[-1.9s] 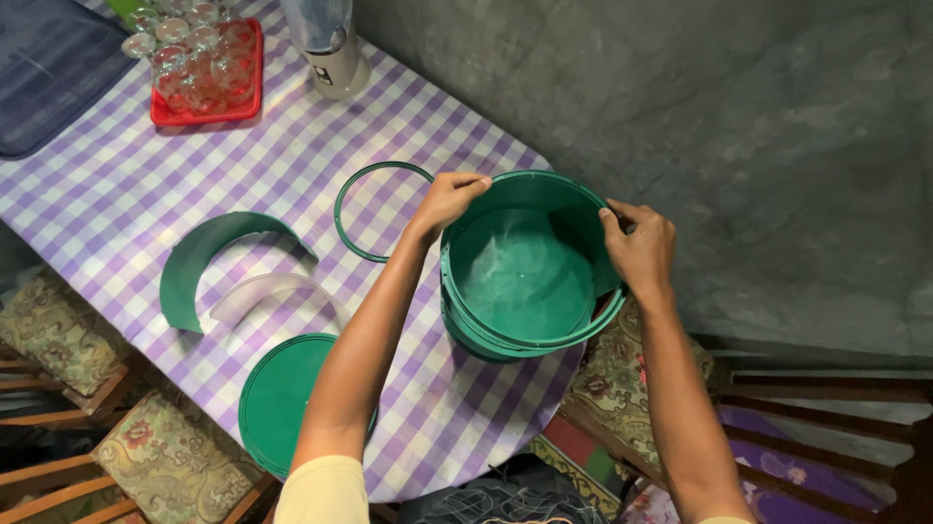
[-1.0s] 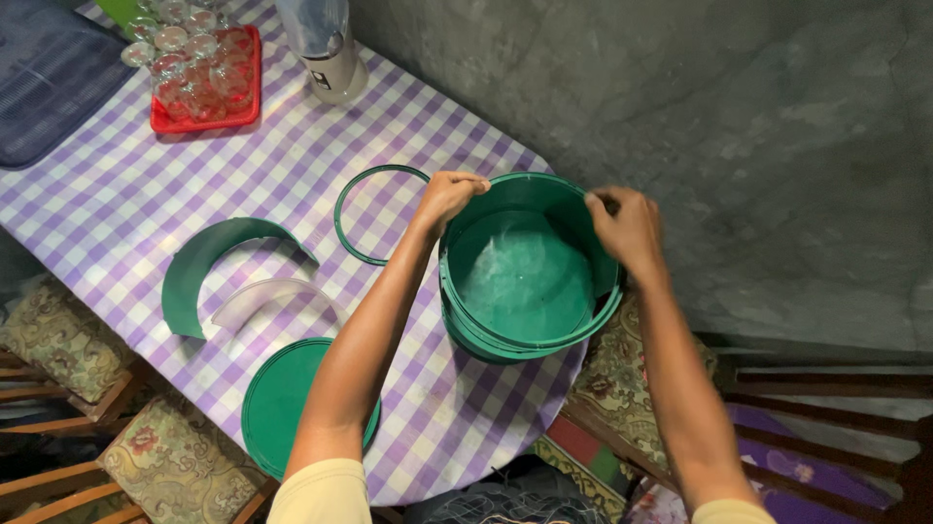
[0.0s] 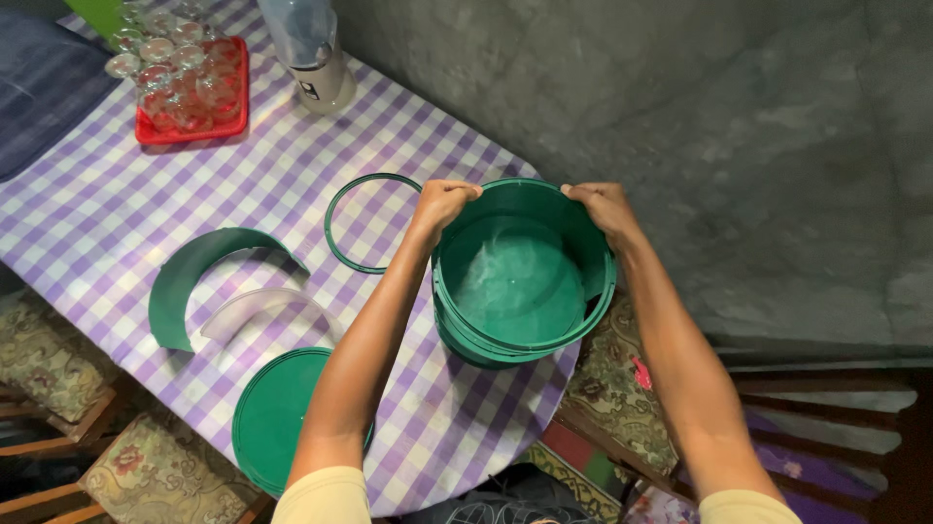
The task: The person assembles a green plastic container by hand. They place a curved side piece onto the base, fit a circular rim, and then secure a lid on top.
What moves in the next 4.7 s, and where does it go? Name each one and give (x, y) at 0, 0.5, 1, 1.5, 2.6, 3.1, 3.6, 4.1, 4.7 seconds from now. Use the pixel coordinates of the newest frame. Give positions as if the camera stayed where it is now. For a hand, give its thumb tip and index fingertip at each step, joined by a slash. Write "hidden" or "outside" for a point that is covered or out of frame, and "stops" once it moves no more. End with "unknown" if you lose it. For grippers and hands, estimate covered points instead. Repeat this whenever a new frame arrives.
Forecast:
green cylindrical plastic container: (520, 274) (511, 271) (509, 270) (528, 272) (541, 272) (536, 270) stops
left hand: (476, 191)/(478, 189) (470, 189)/(475, 188) (473, 187)/(473, 189) (532, 180)/(534, 171) (562, 184)/(557, 181) (559, 186)/(557, 180) (581, 197)/(581, 188) (579, 199)/(580, 190) (618, 250)/(613, 247)
right hand: (565, 186)/(562, 193) (483, 180)/(510, 182) (484, 182)/(513, 183) (576, 191)/(574, 201) (578, 187)/(576, 196) (615, 206)/(604, 197) (611, 277)/(615, 253) (609, 274)/(620, 251) (610, 278)/(610, 261)

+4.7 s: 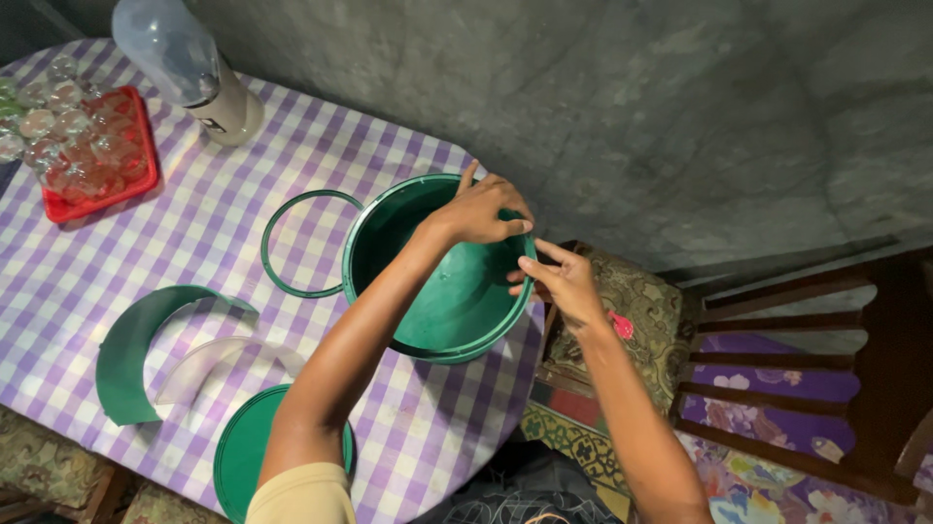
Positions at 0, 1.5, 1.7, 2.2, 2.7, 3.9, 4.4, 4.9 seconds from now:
green cylindrical plastic container: (440, 269) (453, 273) (456, 274) (458, 273) (459, 272) (468, 255) stops
clear curved plastic panel: (229, 349) (229, 349) (229, 349) (229, 349) (229, 349) (215, 360) (225, 350) (207, 373)
left hand: (528, 230)/(526, 225) (457, 176)/(448, 184) (459, 177)/(451, 179) (442, 174)/(422, 173) (357, 212)/(364, 229) (275, 378)/(262, 376) (280, 388)/(267, 372) (162, 417)/(162, 414)
right hand: (524, 261)/(529, 240) (476, 181)/(475, 187) (477, 182)/(477, 187) (475, 183)/(472, 177) (468, 194)/(461, 186) (290, 419)/(275, 403) (300, 402)/(280, 369) (277, 405)/(248, 360)

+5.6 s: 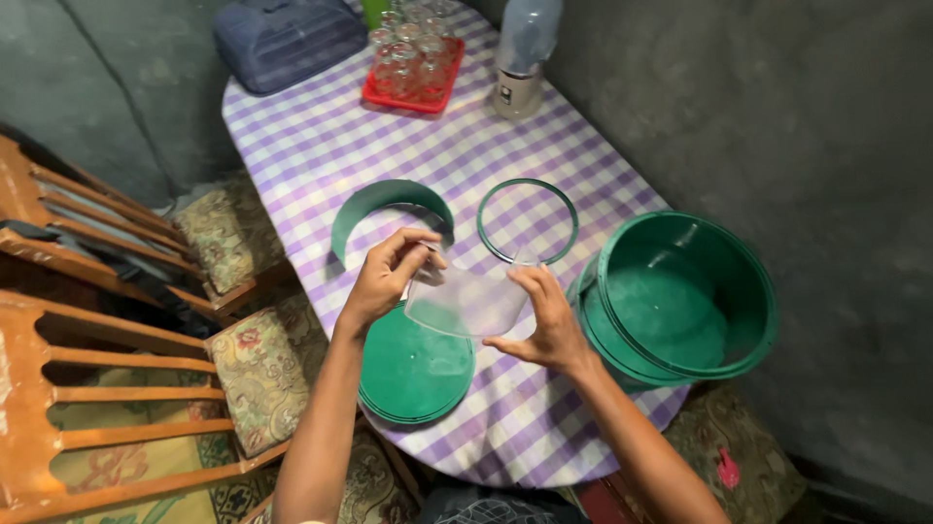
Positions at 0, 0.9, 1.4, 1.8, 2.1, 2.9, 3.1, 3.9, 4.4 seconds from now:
green cylindrical plastic container: (676, 300) (676, 300) (676, 300) (676, 300) (676, 300) (681, 314) (685, 314) (705, 318) (695, 313)
clear curved plastic panel: (466, 303) (564, 411) (590, 406) (589, 402) (597, 398) (600, 385) (610, 381) (656, 378) (639, 413)
left hand: (423, 253)/(436, 243) (521, 323)/(523, 333) (555, 335)/(562, 295) (567, 342)/(550, 297) (569, 333)/(546, 298) (571, 329)/(550, 296) (581, 325)/(558, 297) (600, 317)/(591, 314) (646, 265)/(643, 234)
right hand: (486, 342)/(510, 272) (654, 422)/(666, 399) (684, 427)/(693, 408) (694, 413)/(689, 399) (733, 415)/(735, 373) (720, 395)/(727, 376) (720, 394)/(734, 365) (653, 405)/(757, 393) (675, 383)/(740, 382)

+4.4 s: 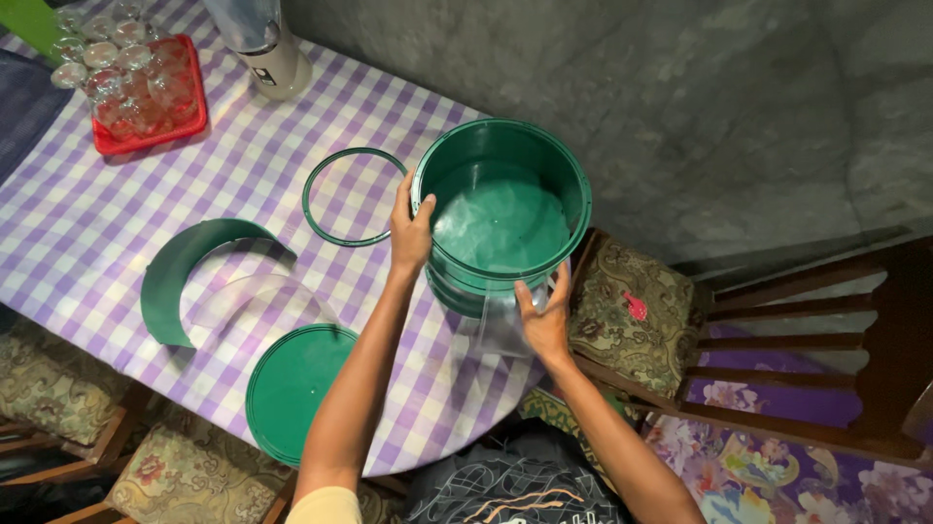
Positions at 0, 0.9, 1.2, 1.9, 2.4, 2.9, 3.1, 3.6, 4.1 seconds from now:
green cylindrical plastic container: (500, 215) (477, 219) stops
clear curved plastic panel: (504, 326) (508, 342) (491, 344) (482, 315) (480, 299) (479, 294) stops
left hand: (432, 198)/(417, 168) (400, 228)/(370, 209) (447, 357)/(397, 319) (436, 330)/(415, 309) (428, 296)/(411, 281) (419, 285)/(394, 268) (417, 286)/(394, 269) (429, 294)/(398, 270) (438, 293)/(399, 265)
right hand: (516, 285)/(563, 254) (560, 268)/(555, 263) (556, 263)/(549, 259) (546, 278)/(545, 248) (546, 241)/(535, 204) (544, 228)/(534, 210) (547, 225)/(538, 213) (545, 213)/(538, 206) (563, 201)/(554, 198)

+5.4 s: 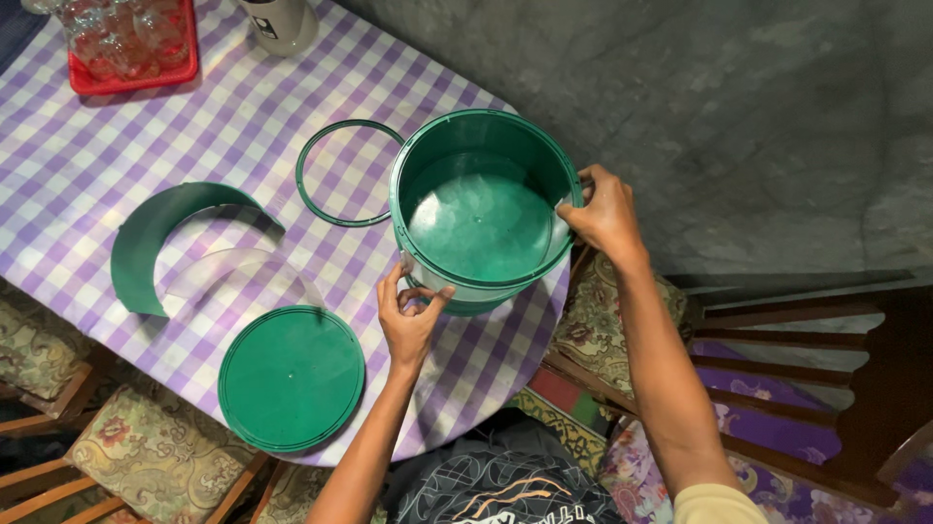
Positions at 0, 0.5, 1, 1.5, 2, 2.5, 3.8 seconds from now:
clear curved plastic panel: (490, 291) (492, 294) (476, 299) (462, 293) stops
left hand: (451, 290)/(409, 260) (460, 295)/(414, 265) (446, 302)/(422, 280) (423, 297)/(419, 283) (424, 296)/(422, 283) (424, 289)/(420, 279) (423, 283)/(417, 282)
right hand: (563, 204)/(577, 177) (566, 214)/(573, 195) (463, 311)/(463, 272) (469, 302)/(482, 292) (471, 301)/(486, 294) (469, 300)/(482, 290) (467, 296)/(480, 285)

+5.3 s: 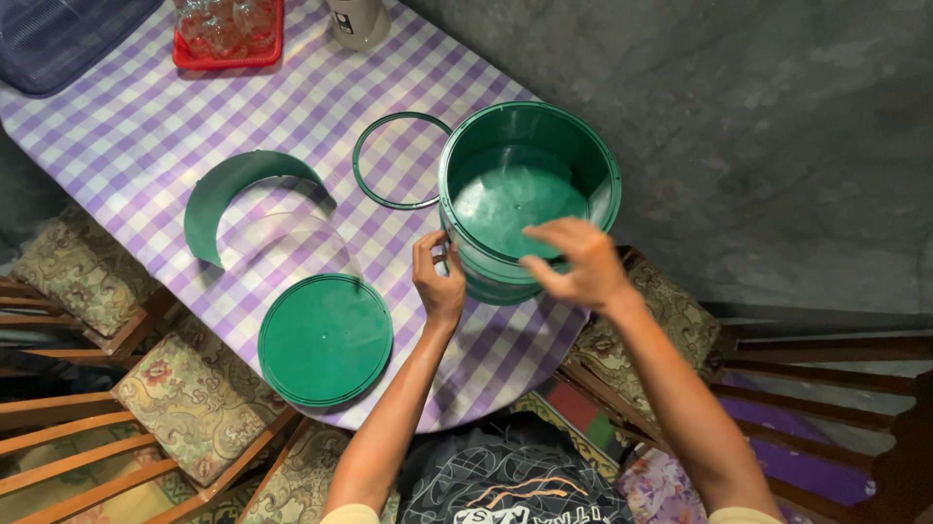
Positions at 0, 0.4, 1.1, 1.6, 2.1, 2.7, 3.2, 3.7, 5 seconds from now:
clear curved plastic panel: (510, 272) (527, 273) (528, 272) (524, 273) (523, 275) (515, 266) (509, 264) (493, 262) (493, 262)
round green plastic lid: (325, 339) (325, 339) (325, 339) (325, 339) (325, 339) (325, 339) (325, 339) (325, 339) (297, 256)
left hand: (454, 243)/(443, 232) (460, 244)/(454, 241) (492, 268)/(490, 268) (450, 239)/(436, 209) (481, 229)/(452, 186) (451, 182)/(452, 168) (455, 185)/(454, 169) (251, 315)/(235, 307) (199, 301)/(190, 267)
right hand: (526, 262)/(527, 235) (664, 189)/(654, 163) (617, 178)/(623, 159) (619, 177)/(615, 161) (616, 178)/(597, 166) (617, 172)/(604, 165) (626, 181)/(621, 176) (411, 288)/(409, 275) (389, 274)/(389, 255)

